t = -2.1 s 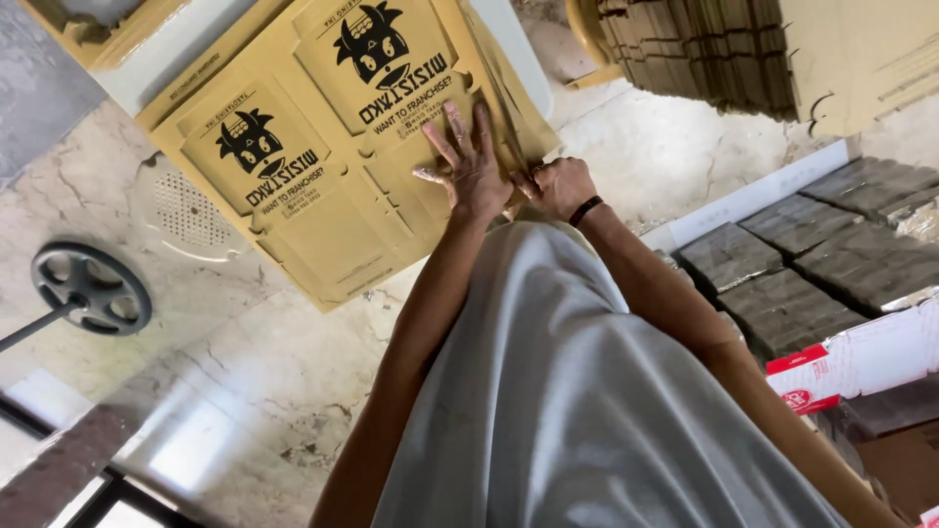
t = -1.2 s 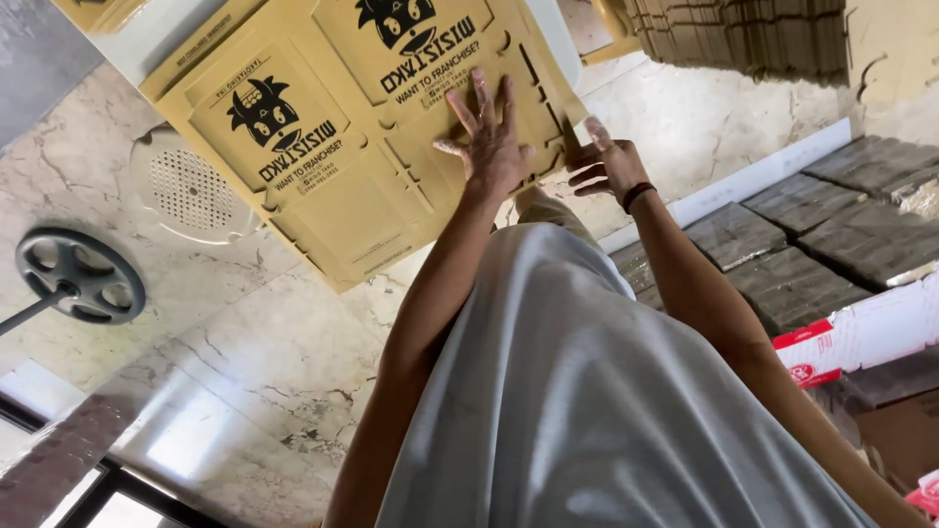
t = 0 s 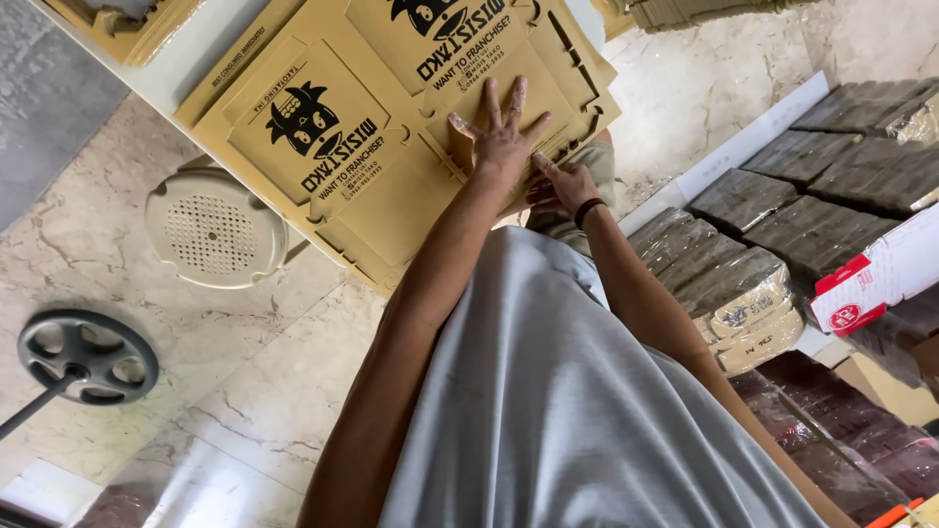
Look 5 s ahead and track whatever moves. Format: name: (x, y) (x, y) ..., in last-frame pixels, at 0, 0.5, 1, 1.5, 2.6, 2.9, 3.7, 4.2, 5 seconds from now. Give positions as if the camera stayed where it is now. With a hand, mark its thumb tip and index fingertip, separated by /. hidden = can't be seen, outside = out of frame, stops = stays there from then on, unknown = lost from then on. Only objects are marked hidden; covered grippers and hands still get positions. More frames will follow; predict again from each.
die-cut printed cardboard sheets: (411, 117) (412, 117) (411, 113) (412, 115) (429, 97) (423, 121) (418, 123) stops
bunch of printed cardboard box blanks: (477, 70) (479, 74) (471, 65) (473, 65) (474, 44) (475, 71) (471, 65) stops
left hand: (506, 158)/(549, 107) (498, 158)/(548, 108) (502, 165)/(546, 107) (486, 144)/(549, 109) (486, 149)/(535, 108) (483, 170)/(529, 115) (480, 155)/(528, 115) (479, 139)/(528, 91) (480, 145)/(535, 91)
right hand: (535, 155)/(535, 178) (530, 168)/(558, 172) (529, 165)/(545, 187) (503, 195)/(523, 218) (498, 188)/(488, 192) (495, 189)/(492, 203) (497, 187)/(490, 200) (496, 183)/(506, 207) (501, 187)/(495, 204)

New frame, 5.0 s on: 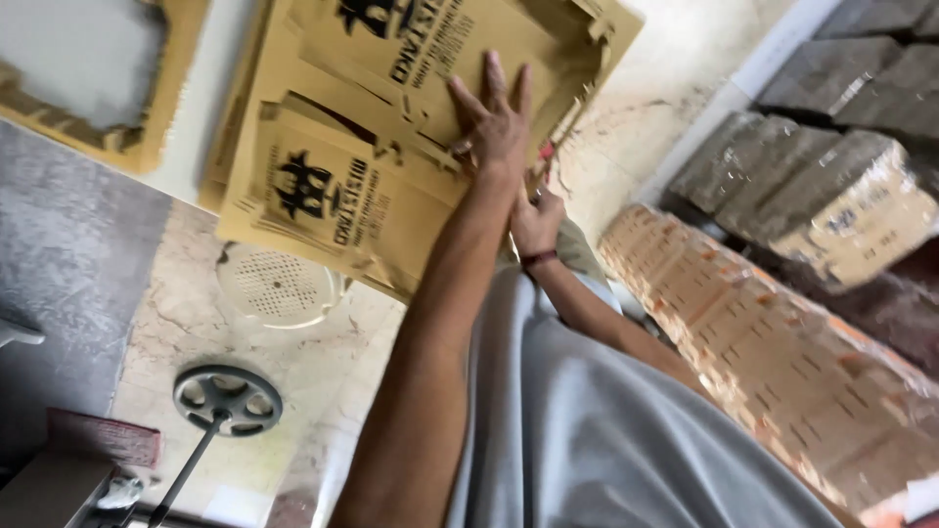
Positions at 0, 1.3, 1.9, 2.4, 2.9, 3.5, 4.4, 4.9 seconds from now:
die-cut printed cardboard sheets: (411, 129) (414, 99) (404, 97) (410, 97) (411, 127) (410, 126) (424, 124) (411, 134)
bunch of printed cardboard box blanks: (448, 51) (448, 27) (432, 35) (451, 30) (451, 30) (451, 30) (466, 16) (487, 32)
left hand: (484, 134)/(526, 54) (515, 86)/(509, 52) (559, 67)/(559, 5) outside outside outside outside outside
right hand: (521, 168)/(521, 187) (609, 22)/(621, 43) (582, 21)/(600, 31) (591, 50)/(616, 50) (587, 66)/(617, 59) (564, 94)/(594, 85) (600, 33)/(599, 47) (568, 34)/(618, 46)

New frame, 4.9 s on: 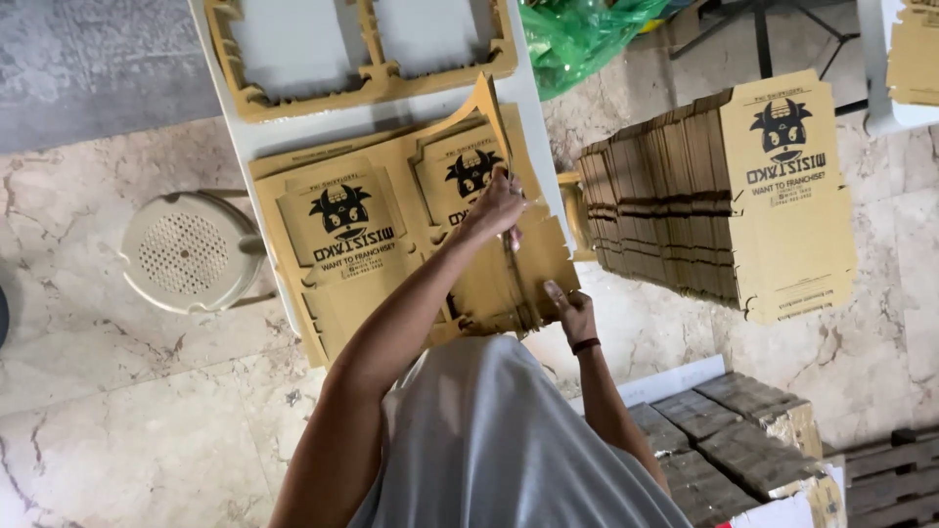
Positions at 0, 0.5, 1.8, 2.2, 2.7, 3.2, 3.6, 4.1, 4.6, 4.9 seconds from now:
bunch of printed cardboard box blanks: (496, 235) (634, 185) (768, 189) (781, 186) (777, 188) (790, 192) (777, 205) (811, 240) (935, 241) outside
left hand: (514, 187)/(514, 180) (548, 183)/(532, 176) (694, 125)/(725, 82) (706, 103)/(749, 64) (701, 99)/(753, 52) (781, 123)/(787, 85) (776, 103)/(788, 67) (753, 89)/(762, 69) (792, 87)/(812, 54) (768, 70)/(776, 50)
right hand: (536, 272)/(554, 299) (672, 255)/(665, 282) (883, 265)/(882, 259) (886, 259)/(861, 245) (903, 281)/(872, 257) (833, 293)/(833, 289) (811, 298)/(816, 306) (855, 327)/(850, 321) outside outside

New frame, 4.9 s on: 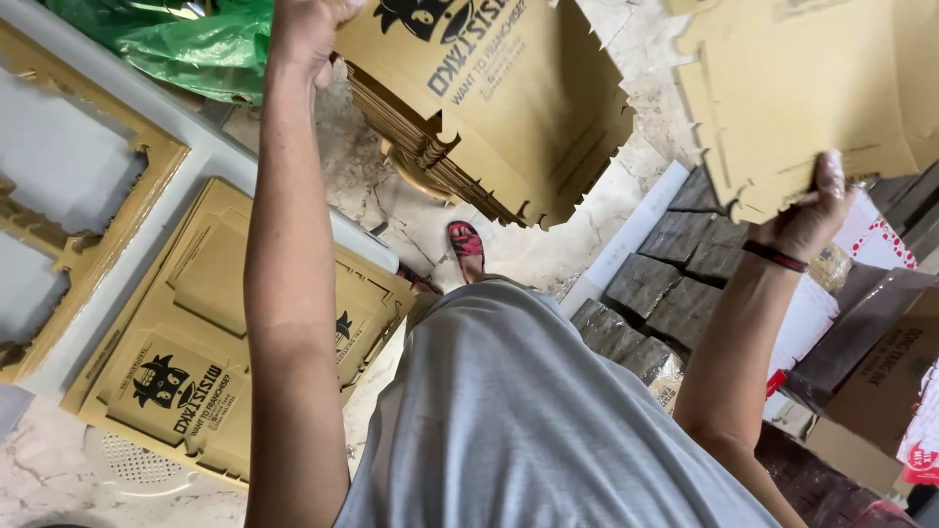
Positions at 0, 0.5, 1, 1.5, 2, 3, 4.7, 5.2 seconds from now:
die-cut printed cardboard sheets: (242, 349) (242, 349) (242, 349) (242, 349) (242, 349) (242, 349) (242, 349) (242, 371)
bunch of printed cardboard box blanks: (814, 59) (772, 63) (542, 93) (514, 84) (493, 82) (492, 94) hidden hidden
left hand: (352, 12)/outside (378, 32)/outside (357, 50)/outside (382, 123)/outside (362, 110)/outside (354, 99)/(336, 12) (260, 491)/(260, 493) (268, 477)/(270, 468)
right hand: (822, 159)/(833, 164) (782, 181)/(775, 168) (622, 162)/(640, 178) (604, 152)/(614, 158) (635, 77)/(676, 59) (680, 75)/(638, 60) unknown

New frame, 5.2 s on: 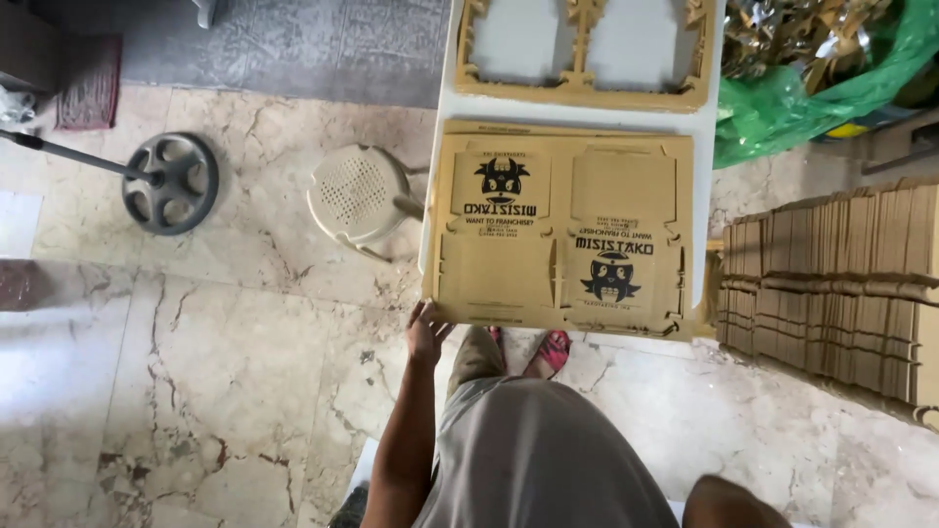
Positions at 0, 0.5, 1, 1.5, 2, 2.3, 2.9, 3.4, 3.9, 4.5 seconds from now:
die-cut printed cardboard sheets: (562, 235) (534, 231) (537, 249) (541, 263) (535, 247) (529, 249) (535, 251) (533, 252) (530, 248) (538, 246)
left hand: (427, 301)/(424, 299) (404, 305)/(384, 302) (495, 299)/(499, 267) (537, 312)/(513, 252) (524, 310)/(522, 259) (528, 298)/(546, 314) (529, 309)/(546, 320) (528, 291)/(566, 284) (537, 324)/(522, 259) (524, 325)/(527, 262)

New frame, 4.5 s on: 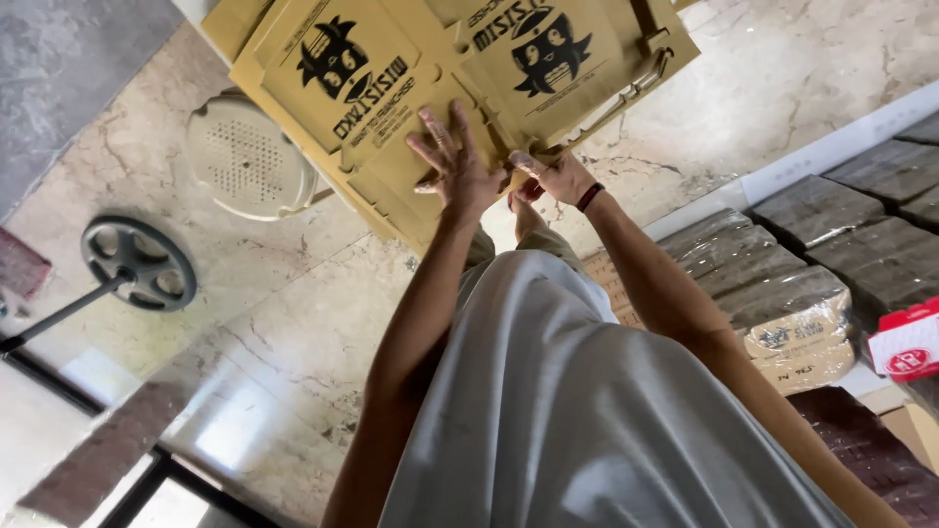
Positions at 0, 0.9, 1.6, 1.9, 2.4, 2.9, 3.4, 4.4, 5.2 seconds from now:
die-cut printed cardboard sheets: (448, 66) (444, 51) (445, 63) (444, 49) (443, 42) (447, 55) (452, 54) (456, 53) (441, 64)
left hand: (501, 171)/(447, 104) (421, 203)/(375, 173) (424, 206)/(377, 176) (424, 207)/(378, 175) (407, 216)/(372, 192) (426, 202)/(408, 165) (297, 60)/(262, 13) (272, 48)/(272, 26) (371, 138)/(377, 85)
right hand: (513, 154)/(514, 176) (663, 36)/(673, 50) (709, 44)/(704, 43) (749, 14)/(735, 22) (682, 41)/(698, 30) (493, 175)/(505, 194) (501, 174)/(508, 190) (504, 166)/(505, 184) (486, 193)/(487, 197)

